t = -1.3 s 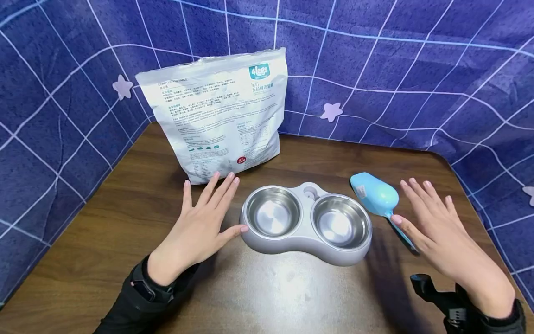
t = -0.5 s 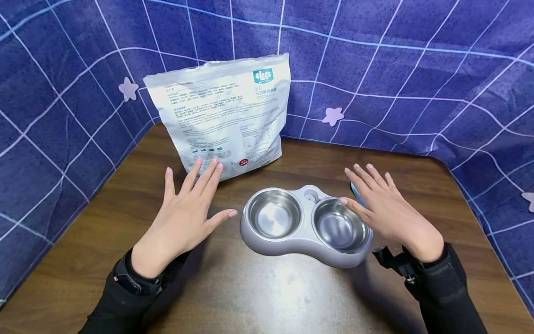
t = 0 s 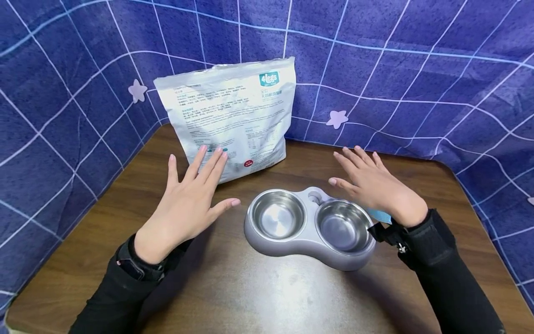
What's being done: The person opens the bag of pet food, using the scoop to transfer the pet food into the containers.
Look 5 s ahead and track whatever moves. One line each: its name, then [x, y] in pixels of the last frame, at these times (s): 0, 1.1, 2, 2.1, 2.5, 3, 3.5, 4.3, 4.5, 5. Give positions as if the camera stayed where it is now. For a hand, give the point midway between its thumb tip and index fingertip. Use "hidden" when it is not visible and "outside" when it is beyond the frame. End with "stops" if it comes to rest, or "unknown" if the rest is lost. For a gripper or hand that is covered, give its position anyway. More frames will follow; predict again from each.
left hand: [226, 177] [204, 129] [204, 72] [206, 65] [212, 59] [223, 68] [222, 69] [224, 71] [224, 73] [219, 73]

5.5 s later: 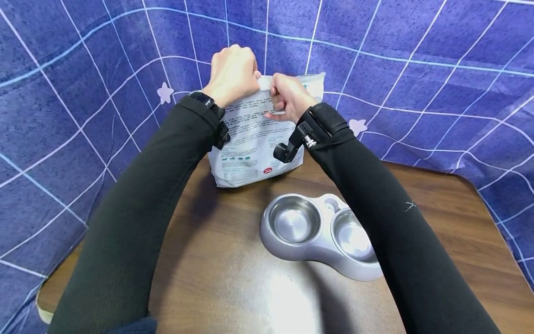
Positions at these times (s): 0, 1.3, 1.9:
left hand: [246, 76] [244, 53] [247, 59]
right hand: [269, 92] [296, 128] [322, 96]

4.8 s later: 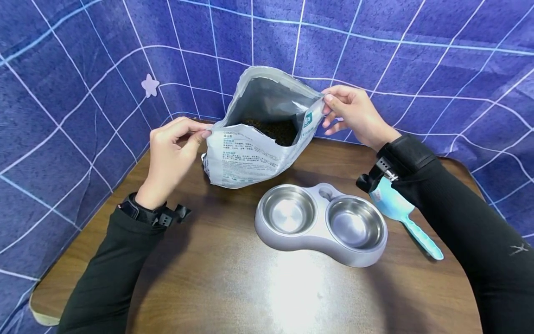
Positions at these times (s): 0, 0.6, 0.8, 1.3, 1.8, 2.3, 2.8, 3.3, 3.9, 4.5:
white and teal pet food bag: [261, 130] [263, 138] [266, 141] [269, 150] [271, 156] [273, 160] [277, 158] stops
left hand: [204, 129] [208, 144] [209, 149] [212, 163] [213, 173] [216, 178] [219, 176] stops
right hand: [316, 97] [322, 110] [324, 114] [330, 127] [334, 135] [337, 139] [381, 158] [418, 221] [410, 232] [408, 227]

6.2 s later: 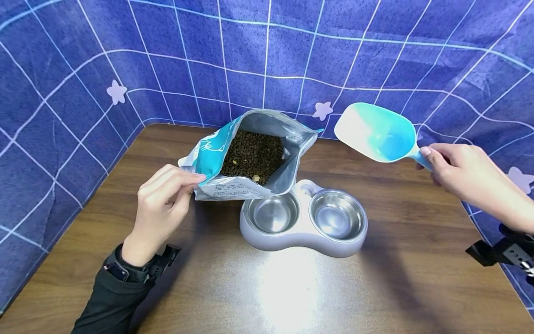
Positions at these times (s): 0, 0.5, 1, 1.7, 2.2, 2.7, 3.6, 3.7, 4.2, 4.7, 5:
light blue plastic scoop: [390, 140] [388, 135] [356, 144] [286, 142] [277, 144] [273, 144] [262, 156] [261, 156] [257, 157] [256, 160] [253, 160]
right hand: [422, 161] [428, 152] [392, 155] [326, 143] [304, 142] [286, 140] [273, 154] [274, 154] [267, 156] [261, 158] [260, 157]

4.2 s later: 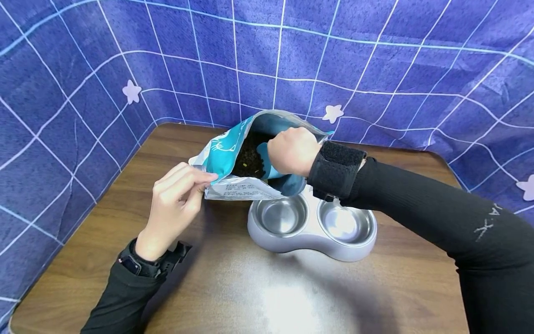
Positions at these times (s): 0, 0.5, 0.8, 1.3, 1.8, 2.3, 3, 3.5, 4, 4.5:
light blue plastic scoop: [268, 159] [267, 161] [264, 162] [258, 161] [253, 160] [253, 160] [258, 155] [261, 151] [269, 152] [277, 152]
right hand: [277, 158] [271, 159] [270, 158] [264, 159] [258, 163] [262, 164] [269, 155] [275, 150] [284, 151] [295, 152]

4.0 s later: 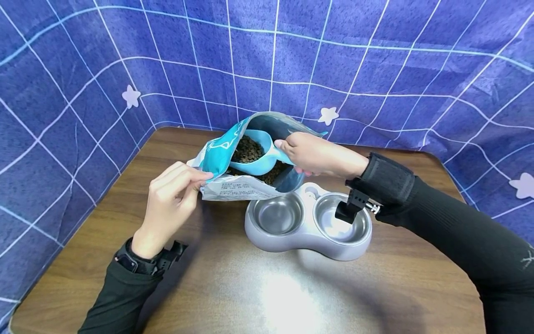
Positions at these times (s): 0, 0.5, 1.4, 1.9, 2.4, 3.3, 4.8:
light blue plastic scoop: [263, 152] [270, 152] [281, 149] [282, 147] [290, 144] [309, 139] [353, 129]
left hand: [198, 176] [200, 176] [199, 170] [200, 168] [200, 166] [201, 164] [199, 160]
right hand: [277, 151] [288, 152] [308, 149] [310, 148] [318, 146] [340, 141] [385, 131]

